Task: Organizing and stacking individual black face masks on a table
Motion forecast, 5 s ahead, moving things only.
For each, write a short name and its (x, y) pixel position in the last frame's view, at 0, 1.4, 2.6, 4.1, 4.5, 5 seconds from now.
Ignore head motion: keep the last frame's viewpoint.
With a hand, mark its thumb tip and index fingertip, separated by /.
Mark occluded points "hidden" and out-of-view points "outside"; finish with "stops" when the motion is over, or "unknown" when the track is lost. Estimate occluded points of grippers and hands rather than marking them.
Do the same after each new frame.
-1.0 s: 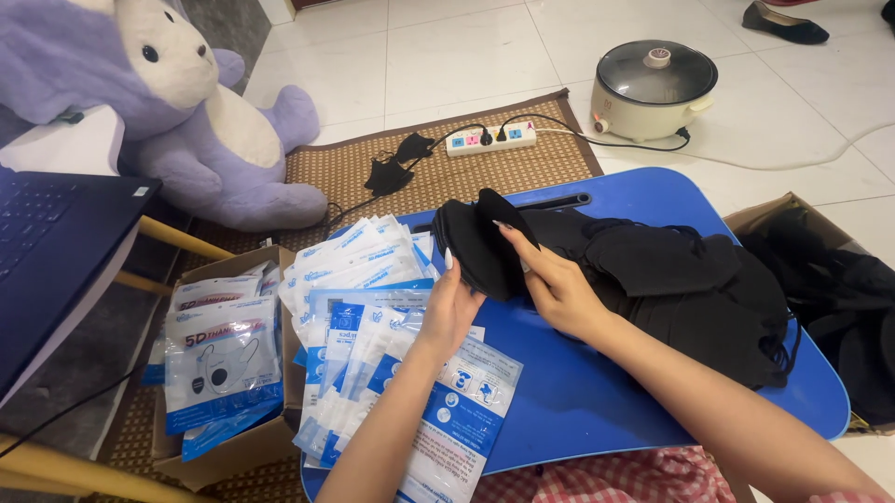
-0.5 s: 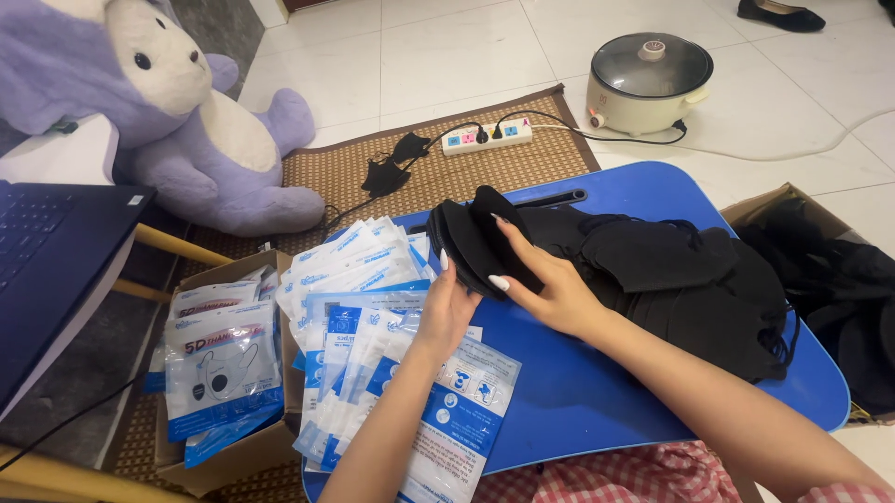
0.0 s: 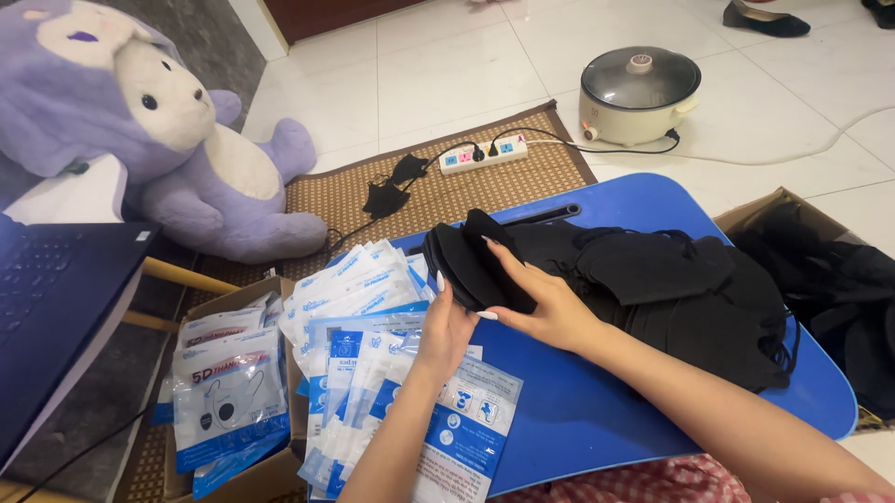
right hand: (493, 313)/(497, 240) (499, 305)/(497, 242) (521, 283)/(501, 238) (513, 289)/(497, 244) (517, 289)/(492, 250) (498, 306)/(492, 245)

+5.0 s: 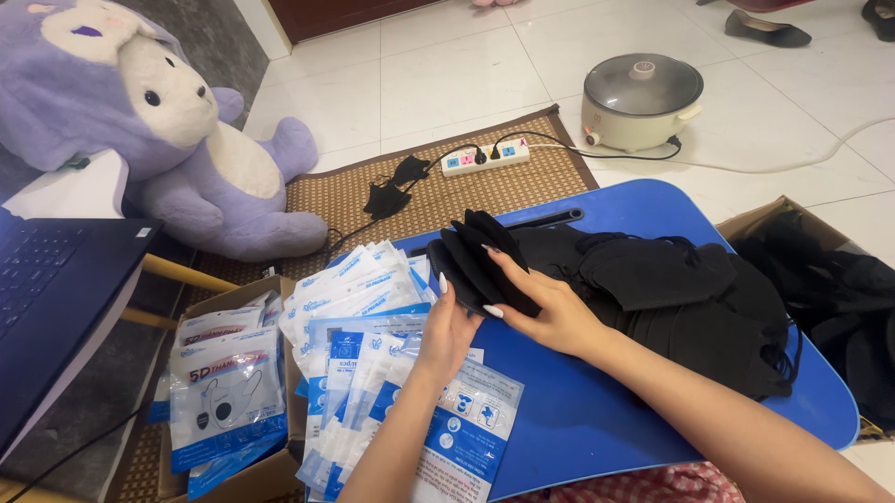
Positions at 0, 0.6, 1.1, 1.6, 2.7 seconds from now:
left hand: (449, 279)/(475, 253) (448, 280)/(472, 254) (450, 283)/(475, 258) (448, 282)/(475, 256) (449, 280)/(449, 251)
right hand: (501, 310)/(496, 248) (507, 298)/(490, 255) (494, 317)/(490, 253) (513, 298)/(496, 254) (512, 265)/(503, 249)

